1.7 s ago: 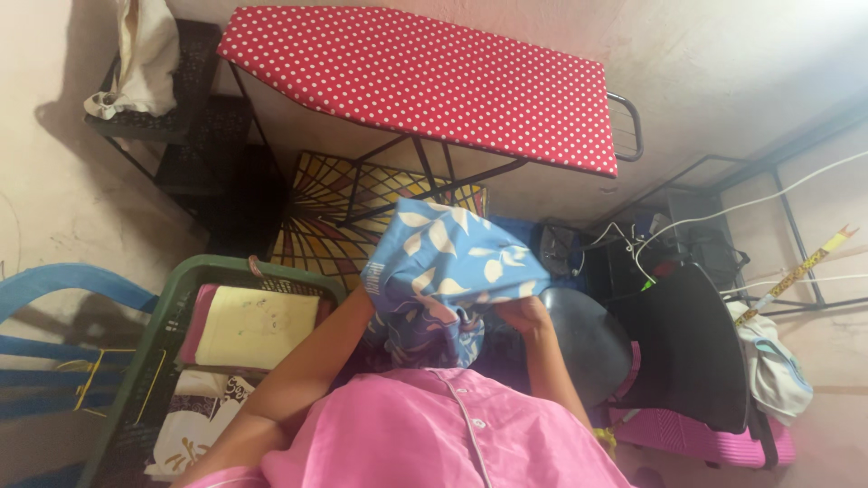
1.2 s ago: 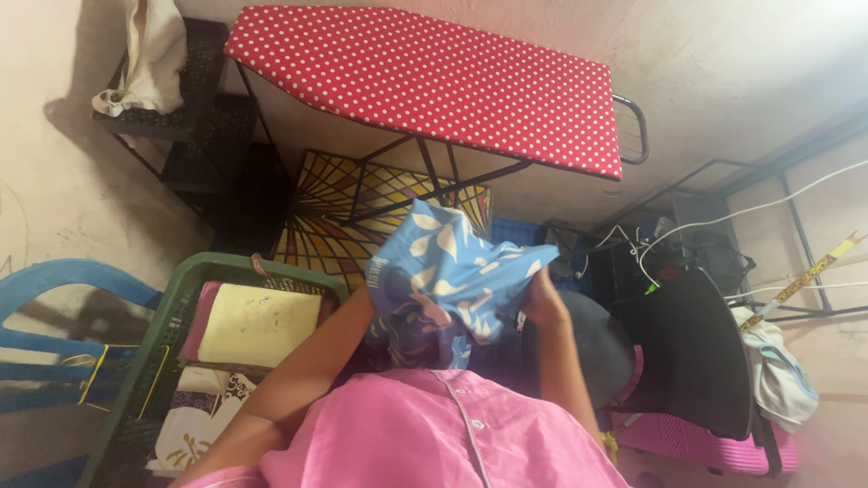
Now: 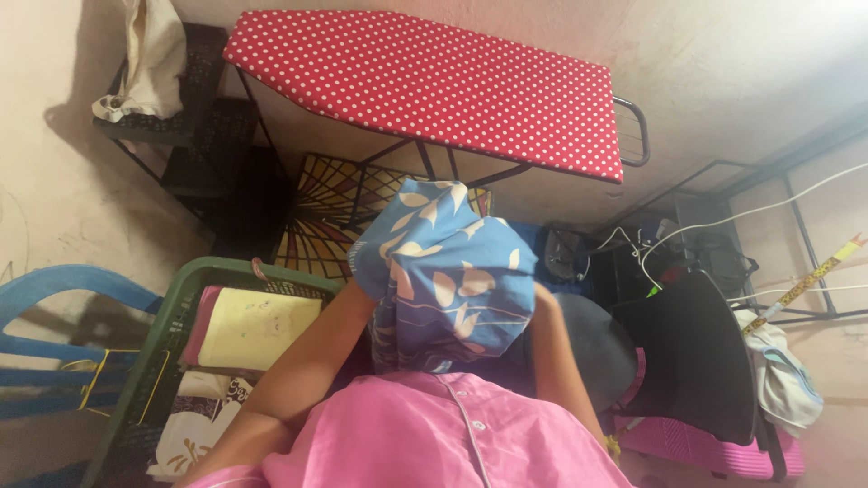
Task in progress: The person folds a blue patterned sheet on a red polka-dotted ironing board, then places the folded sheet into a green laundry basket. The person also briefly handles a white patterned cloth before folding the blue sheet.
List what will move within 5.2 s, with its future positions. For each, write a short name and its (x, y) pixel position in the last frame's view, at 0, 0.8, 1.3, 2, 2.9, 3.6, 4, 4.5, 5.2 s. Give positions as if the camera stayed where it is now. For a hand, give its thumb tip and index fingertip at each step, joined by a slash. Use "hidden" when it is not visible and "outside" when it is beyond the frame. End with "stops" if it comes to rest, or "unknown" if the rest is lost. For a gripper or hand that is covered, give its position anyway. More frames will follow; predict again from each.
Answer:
blue leaf-patterned sheet: (445, 278) (439, 273) (422, 266) (427, 281) (447, 285) (441, 280) (434, 286) (442, 287) (455, 298)
left hand: (439, 247)/(447, 221) (416, 233)/(422, 215) (402, 221)/(405, 205) (417, 252)/(423, 229) (414, 274)/(423, 254) (391, 247)/(398, 228) (414, 253)/(418, 233) (344, 210)/(371, 210) (360, 219)/(378, 227)
right hand: (497, 264)/(480, 264) (553, 258)/(528, 259) (550, 254)/(547, 261) (506, 313)/(490, 287) (574, 275)/(570, 261) (581, 278)/(573, 268) (550, 322)/(521, 296) (560, 291)/(556, 278) (603, 271)/(582, 278)

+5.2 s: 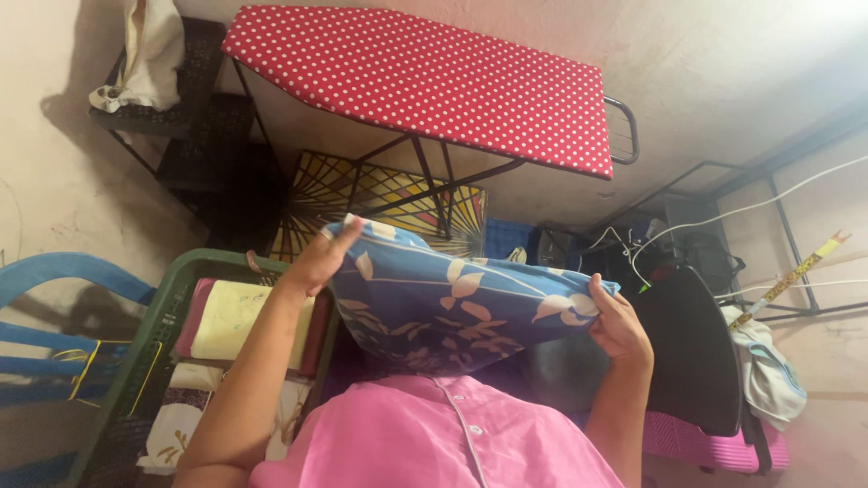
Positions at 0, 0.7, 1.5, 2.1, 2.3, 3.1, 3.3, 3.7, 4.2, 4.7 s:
blue leaf-patterned sheet: (452, 300) (454, 297) (447, 308) (463, 248) (484, 189) (519, 32) (508, 40) (513, 62) (489, 91) (490, 87)
left hand: (356, 220)/(374, 228) (377, 249)/(384, 234) (375, 270)/(359, 242) (386, 182)/(389, 167) (387, 101)/(387, 88) outside outside outside (407, 31)/(384, 11) (412, 115)/(363, 110)
right hand: (598, 274)/(577, 280) (574, 290)/(565, 279) (548, 290)/(583, 265) (597, 219)/(592, 220) (640, 143)/(638, 123) outside outside outside (575, 63)/(599, 50) (577, 137)/(608, 150)

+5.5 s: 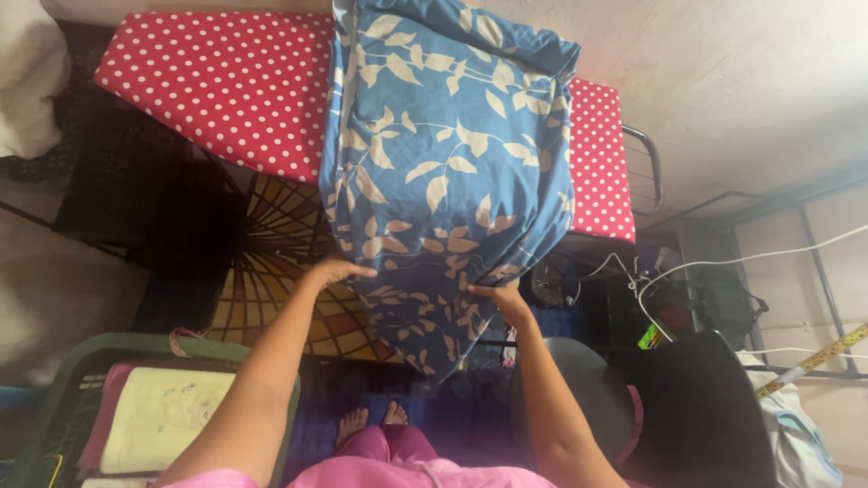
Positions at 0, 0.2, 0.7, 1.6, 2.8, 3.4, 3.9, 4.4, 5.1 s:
blue leaf-patterned sheet: (448, 187) (453, 182) (432, 246) (433, 328) (477, 246) (477, 122) (458, 103) (453, 89) (461, 109)
left hand: (380, 277)/(371, 259) (383, 293)/(372, 286) (365, 360)/(364, 358) (336, 419)/(351, 422) (350, 294)/(374, 263) (413, 46)/(433, 46) (420, 73)/(358, 5) (460, 65)/(452, 28) (401, 243)/(433, 170)
right hand: (469, 288)/(479, 272) (472, 281)/(478, 273) (442, 365)/(453, 343) (506, 412)/(496, 405) (596, 323)/(605, 280) (580, 99)/(571, 98) (516, 111)/(529, 45) (512, 73)/(519, 36) (508, 257)/(509, 166)

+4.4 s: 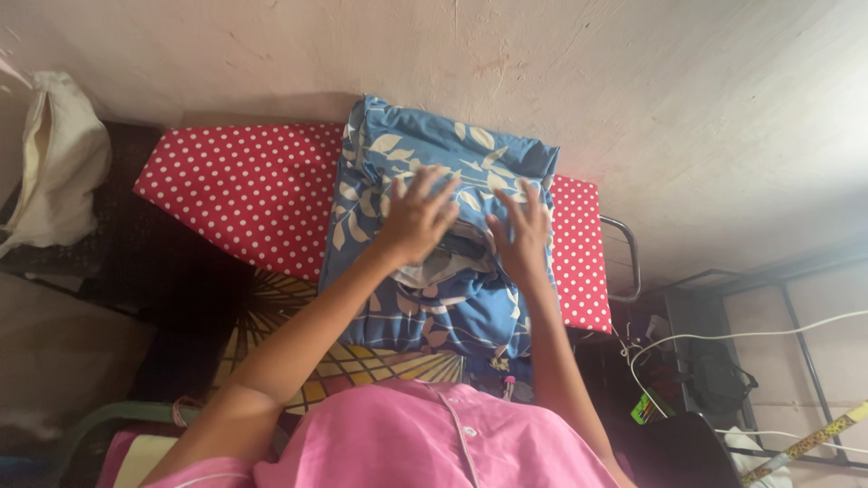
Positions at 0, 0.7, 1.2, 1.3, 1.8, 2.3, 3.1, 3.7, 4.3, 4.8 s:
blue leaf-patterned sheet: (443, 228) (449, 242) (444, 251) (442, 254) (446, 274) (440, 269) (455, 272) (437, 301) (434, 232) (435, 231)
left hand: (451, 209)/(449, 180) (381, 347)/(417, 292) (342, 342)/(381, 336) (332, 341)/(372, 336) (332, 362)/(304, 317) (340, 385)/(334, 373) (348, 385)/(367, 342) (316, 381)/(321, 381) (345, 166)/(359, 183) (338, 193)/(337, 213)
right hand: (492, 224)/(500, 198) (474, 375)/(484, 295) (490, 380)/(487, 351) (493, 382)/(501, 350) (509, 394)/(565, 374) (505, 399)/(505, 394) (504, 400)/(552, 365) (537, 421)/(533, 400) (534, 226)/(540, 216) (536, 237)/(559, 228)

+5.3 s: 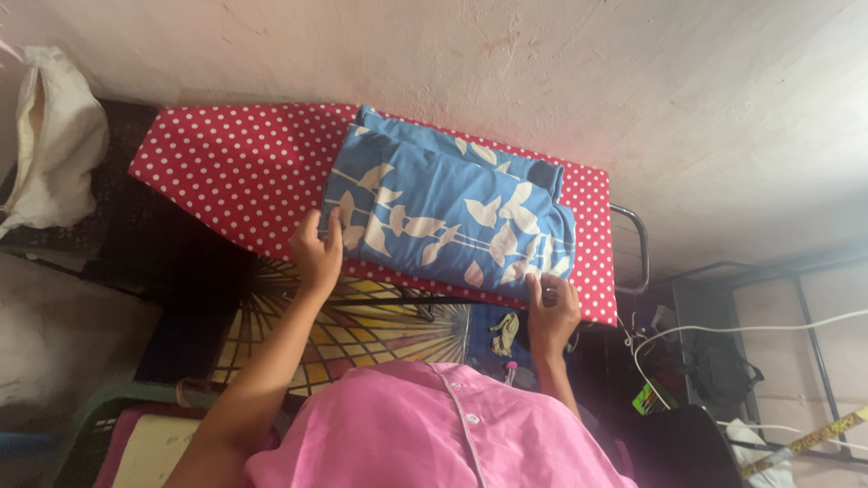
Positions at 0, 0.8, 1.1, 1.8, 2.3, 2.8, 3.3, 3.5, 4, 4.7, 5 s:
blue leaf-patterned sheet: (450, 203) (446, 212) (439, 215) (448, 212) (489, 170) (484, 155) (487, 148) (483, 151) stops
left hand: (335, 208)/(330, 224) (331, 202)/(320, 214) (361, 175)/(341, 149) (360, 159)/(342, 153) (388, 113)/(383, 134) (399, 92)/(376, 79) (474, 127)/(467, 104) (435, 126)/(426, 97) (395, 85)/(388, 93) (409, 84)/(393, 71) (485, 144)/(481, 122)
right hand: (530, 278)/(543, 281) (559, 257)/(554, 268) (564, 219)/(570, 216) (576, 204)/(558, 217) (603, 159)/(605, 146) (585, 144)/(619, 136) (506, 137)/(516, 117) (543, 146)/(556, 131) (602, 134)/(608, 136) (584, 130)/(598, 124) (493, 153)/(503, 130)

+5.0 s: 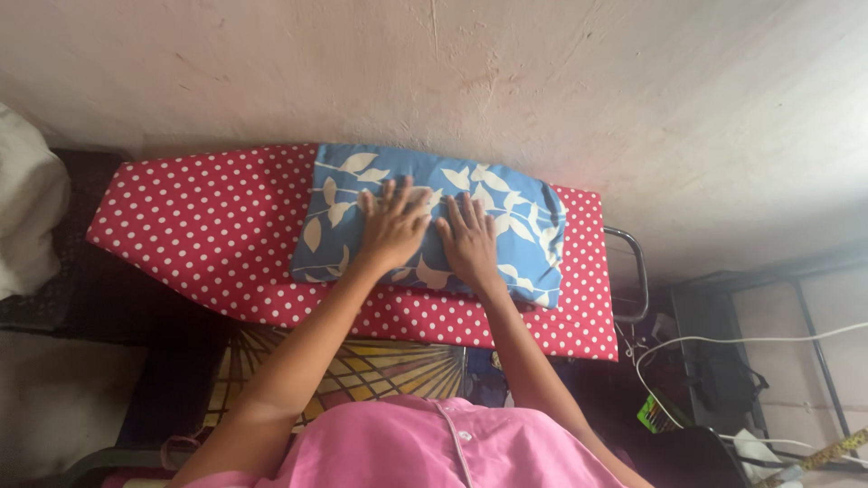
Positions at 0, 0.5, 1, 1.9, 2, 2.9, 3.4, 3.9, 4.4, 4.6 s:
blue leaf-patterned sheet: (431, 224) (422, 240) (422, 279) (422, 277) (421, 276) (414, 280) (426, 281) (422, 268) (445, 212) (449, 204)
left hand: (430, 213)/(427, 187) (325, 232)/(290, 215) (323, 286)/(314, 283) (540, 244)/(562, 223) (548, 240)/(563, 223) (560, 252)/(559, 220) (457, 251)/(453, 218) (357, 202)/(306, 186) (352, 195)/(355, 174) (352, 198)/(357, 189)
right hand: (439, 222)/(451, 195) (516, 278)/(549, 267) (522, 345)/(520, 348) (572, 253)/(566, 258) (571, 257)/(564, 258) (555, 309)/(565, 297) (474, 267)/(485, 235) (519, 243)/(545, 246) (562, 233)/(561, 219) (571, 240)/(574, 218)

